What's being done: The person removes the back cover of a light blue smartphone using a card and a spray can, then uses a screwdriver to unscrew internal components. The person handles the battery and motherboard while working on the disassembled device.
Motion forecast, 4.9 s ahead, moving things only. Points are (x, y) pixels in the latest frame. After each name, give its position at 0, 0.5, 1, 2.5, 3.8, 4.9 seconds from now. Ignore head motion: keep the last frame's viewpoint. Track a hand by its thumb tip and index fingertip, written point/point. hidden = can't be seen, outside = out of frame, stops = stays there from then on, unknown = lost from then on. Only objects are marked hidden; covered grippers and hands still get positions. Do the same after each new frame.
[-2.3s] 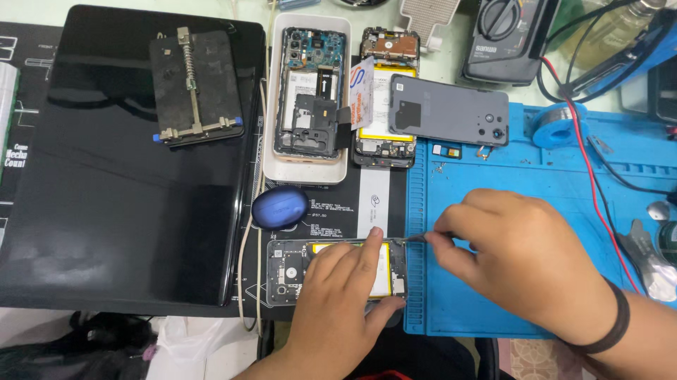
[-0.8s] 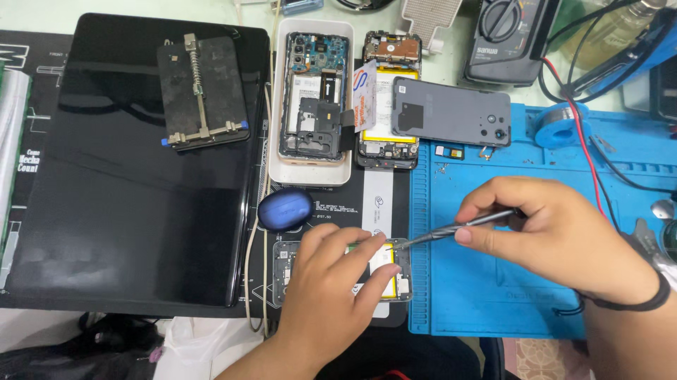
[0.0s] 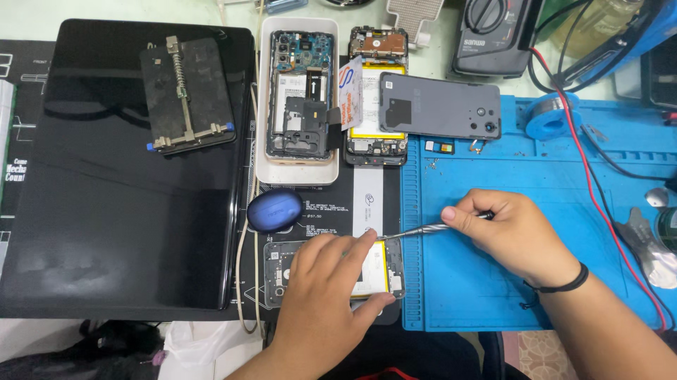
metal precision screwdriver: (439, 227) (448, 235) hidden hidden (378, 257) (377, 269)
black smartphone with working screen: (662, 79) (662, 79) (662, 79) (662, 79) (664, 53) outside
left hand: (390, 302)/(370, 234) (389, 301)/(367, 233) (388, 299)/(362, 228) (386, 298)/(366, 237) (376, 264)/(379, 240) (370, 270)/(376, 241)
right hand: (449, 216)/(454, 230) (446, 244)/(464, 228) (426, 261)/(431, 251) (425, 267)/(383, 244) (608, 82)/outside (670, 66)/outside

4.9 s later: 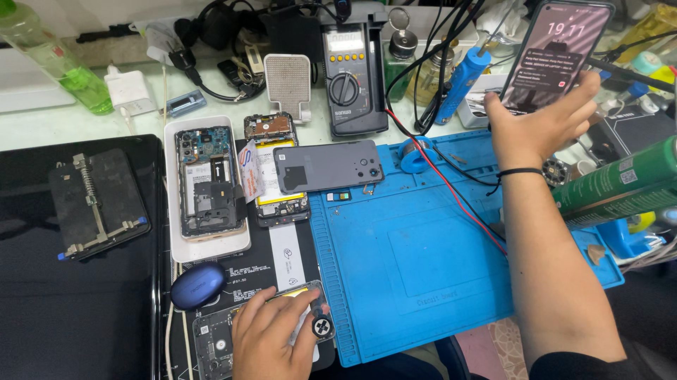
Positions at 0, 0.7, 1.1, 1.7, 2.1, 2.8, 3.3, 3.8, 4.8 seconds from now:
metal precision screwdriver: (319, 317) (320, 318) (319, 319) (309, 330) (306, 328) (303, 330) (303, 330) (304, 330) hidden
black smartphone with working screen: (554, 59) (553, 60) (499, 96) (489, 108) stops
left hand: (313, 319)/(314, 289) (314, 319)/(314, 289) (312, 320)/(314, 290) (312, 321)/(308, 296) (309, 321)/(305, 295) (302, 324)/(302, 297) (301, 324)/(302, 297) (304, 323)/(302, 297) (322, 327)/(287, 283)
right hand: (494, 101)/(593, 67) (493, 104)/(592, 66) (466, 120)/(528, 99) (455, 139)/(487, 115) (460, 151)/(494, 122) (452, 158)/(487, 123) (457, 165)/(488, 135) (459, 159)/(492, 132) (322, 304)/(318, 289)

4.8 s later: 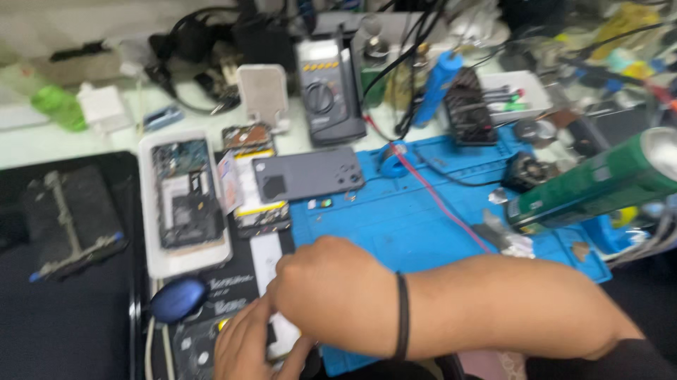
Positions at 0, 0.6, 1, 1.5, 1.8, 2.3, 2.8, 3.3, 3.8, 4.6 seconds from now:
metal precision screwdriver: hidden (321, 286) (350, 270) (349, 272) (352, 272) (361, 277) (337, 297) hidden hidden hidden
left hand: (310, 338)/(273, 294) (308, 336)/(286, 305) (309, 341)/(284, 298) (311, 343)/(278, 294) (313, 345)/(279, 295) (320, 360)/(285, 300) (326, 361)/(305, 308) (325, 355)/(296, 314) (323, 361)/(290, 310) (323, 361)/(294, 305)
right hand: (304, 315)/(300, 299) (330, 294)/(322, 282) (350, 261)/(349, 263) (354, 269)/(352, 266) (354, 268)/(354, 267) (363, 274)/(366, 270) (338, 302)/(340, 290) (316, 337)/(311, 326) (332, 323)/(299, 309) (326, 337)/(297, 314)

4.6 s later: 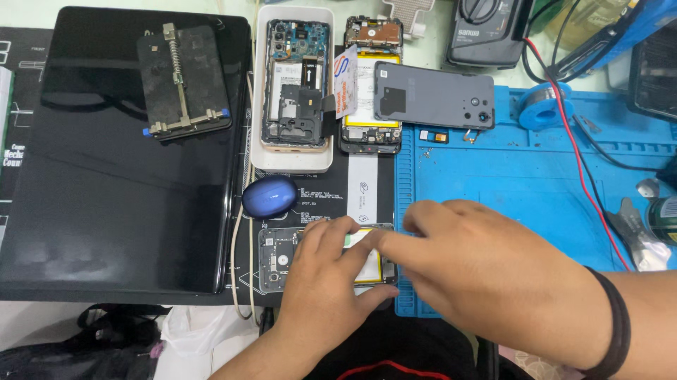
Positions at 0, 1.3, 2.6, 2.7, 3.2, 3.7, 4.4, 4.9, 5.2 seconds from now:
metal precision screwdriver: hidden (432, 233) (392, 250) (398, 250) (427, 248) (454, 247) (416, 289) stops
left hand: (391, 296)/(376, 236) (389, 287)/(373, 244) (389, 296)/(381, 248) (388, 297)/(381, 247) (389, 297)/(383, 248) stops
right hand: (412, 278)/(388, 245) (433, 225)/(440, 235) (419, 283)/(416, 253) (436, 277)/(397, 258) (436, 277)/(390, 252) (456, 248)/(463, 241) (413, 308)/(447, 305) (433, 327)/(413, 309) (446, 339)/(389, 299)

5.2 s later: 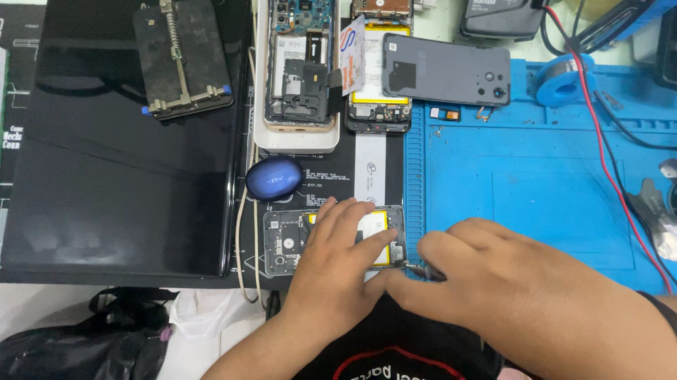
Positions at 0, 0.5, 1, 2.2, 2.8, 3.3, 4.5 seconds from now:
metal precision screwdriver: (426, 271) (427, 267) (428, 263) (458, 245) hidden hidden (466, 251)
right hand: (456, 322)/(397, 282) (470, 306)/(408, 267) (469, 292)/(439, 272) (467, 249)/(470, 238) (424, 293)/(443, 294) (447, 310)/(405, 286) (476, 262)/(473, 248)

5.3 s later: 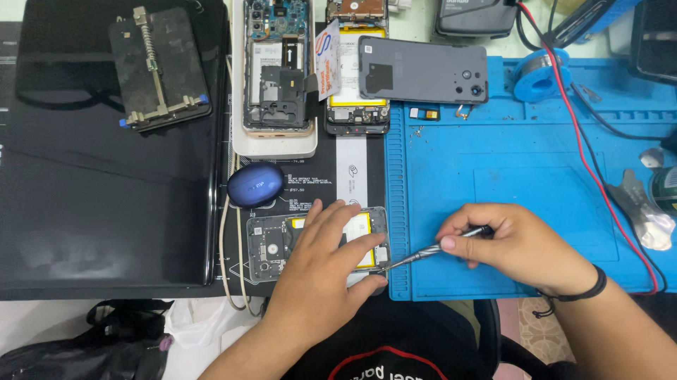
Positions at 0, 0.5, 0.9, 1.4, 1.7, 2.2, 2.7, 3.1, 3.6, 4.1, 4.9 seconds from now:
opened phone with yellow-edged battery and green tab: (317, 244) (317, 244) (317, 244) (317, 244) (317, 244) (317, 244) (320, 243) (322, 246) (322, 252) (368, 235) (371, 234)
metal precision screwdriver: (439, 247) (467, 226) (439, 227) (437, 218) (439, 211) (436, 191) (418, 183) (394, 193) (445, 170) (419, 189) (361, 194)
left hand: (384, 284)/(383, 238) (389, 279)/(377, 219) (391, 279)/(380, 240) (390, 279)/(375, 224) (391, 279)/(371, 206) (317, 293)/(276, 207) (302, 285)/(278, 192) (310, 290)/(283, 187) (317, 294)/(307, 198) (357, 272)/(325, 172) (360, 274)/(299, 187)
right hand: (448, 246)/(441, 244) (474, 238)/(478, 221) (443, 235)/(447, 219) (446, 215)/(442, 216) (444, 207)/(442, 206) (440, 196)/(445, 181) (420, 187)/(423, 174) (397, 200)/(400, 183) (460, 175)/(463, 159) (422, 196)/(427, 178) (365, 203)/(359, 185)

